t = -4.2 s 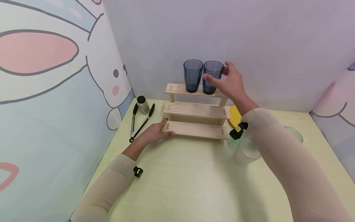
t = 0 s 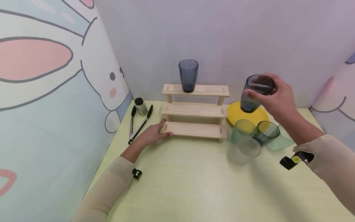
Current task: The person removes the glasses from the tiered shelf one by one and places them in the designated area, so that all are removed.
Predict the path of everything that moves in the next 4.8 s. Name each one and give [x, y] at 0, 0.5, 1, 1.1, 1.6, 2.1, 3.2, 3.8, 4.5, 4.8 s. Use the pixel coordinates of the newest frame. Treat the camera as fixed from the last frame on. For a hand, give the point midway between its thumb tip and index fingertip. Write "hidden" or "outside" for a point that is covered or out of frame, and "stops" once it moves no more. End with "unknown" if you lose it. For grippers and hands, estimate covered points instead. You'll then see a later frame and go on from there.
dark blue translucent glass: [256, 93] [264, 99] [268, 107] [269, 109] [278, 121] [282, 130] [280, 144] [281, 150] [272, 153] [271, 153]
right hand: [254, 84] [263, 91] [268, 100] [268, 102] [277, 115] [282, 125] [278, 141] [282, 146] [275, 149] [274, 148]

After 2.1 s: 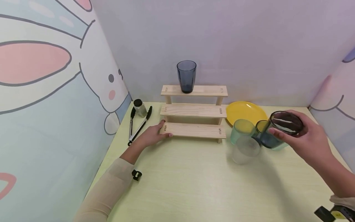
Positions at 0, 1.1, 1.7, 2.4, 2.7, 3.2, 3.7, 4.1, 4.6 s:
dark blue translucent glass: [280, 129] [277, 143] [278, 149] [270, 152] [268, 151] [267, 150] [263, 153] stops
right hand: [279, 124] [277, 140] [280, 145] [273, 148] [273, 148] [272, 148] [276, 143] [279, 135] [276, 113]

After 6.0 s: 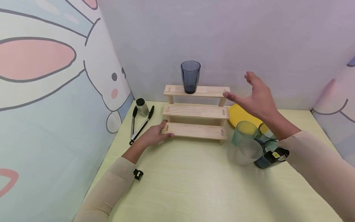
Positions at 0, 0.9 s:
right hand: [239, 80] [207, 68]

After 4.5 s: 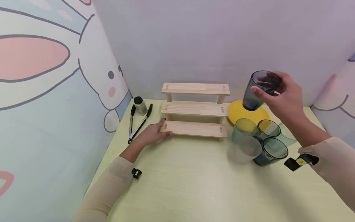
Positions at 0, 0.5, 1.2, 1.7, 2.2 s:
dark blue translucent glass: [260, 90] [281, 108] [308, 131] [307, 139] [301, 149]
right hand: [263, 81] [285, 101] [312, 126] [312, 136] [304, 147]

